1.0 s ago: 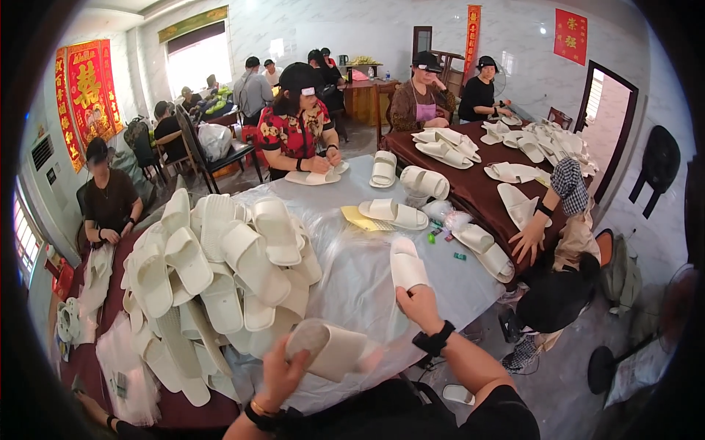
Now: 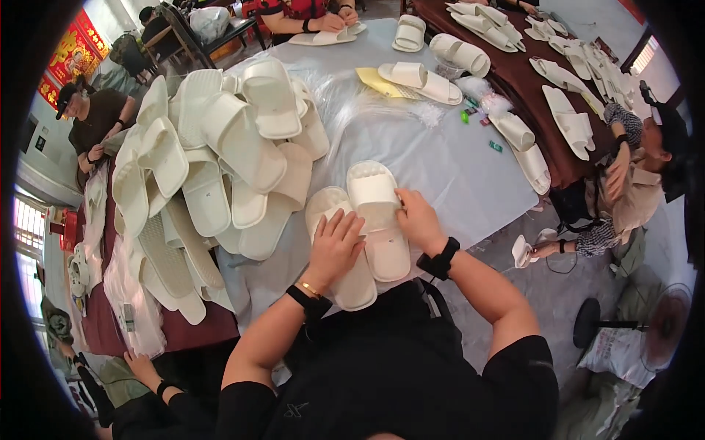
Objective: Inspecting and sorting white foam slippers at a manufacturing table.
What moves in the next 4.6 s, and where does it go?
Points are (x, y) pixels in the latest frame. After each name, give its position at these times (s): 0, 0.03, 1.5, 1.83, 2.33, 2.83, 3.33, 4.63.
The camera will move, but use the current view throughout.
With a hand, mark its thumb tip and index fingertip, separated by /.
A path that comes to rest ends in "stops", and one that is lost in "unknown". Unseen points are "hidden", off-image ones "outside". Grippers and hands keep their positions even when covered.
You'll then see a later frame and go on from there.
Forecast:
white foam slipper: (339, 247) (337, 250) (310, 294) stops
white foam slipper: (378, 220) (375, 223) (372, 233) stops
white foam slipper: (245, 142) (245, 142) (245, 142) (245, 142) (245, 142) (293, 157) (320, 132) (318, 134)
left hand: (361, 244)/(360, 220) (361, 247)/(361, 223) (367, 241)/(365, 223) (366, 241)/(364, 223) (365, 233)/(361, 223) (357, 208)/(354, 183) (355, 171)/(337, 151) (355, 181)/(341, 162)
right hand: (403, 209)/(404, 188) (401, 214)/(399, 194) (366, 147)/(361, 141) (358, 150)/(357, 148) (361, 141)/(365, 138) (354, 116)/(359, 117) (366, 102)/(370, 107) (417, 114)/(423, 111)

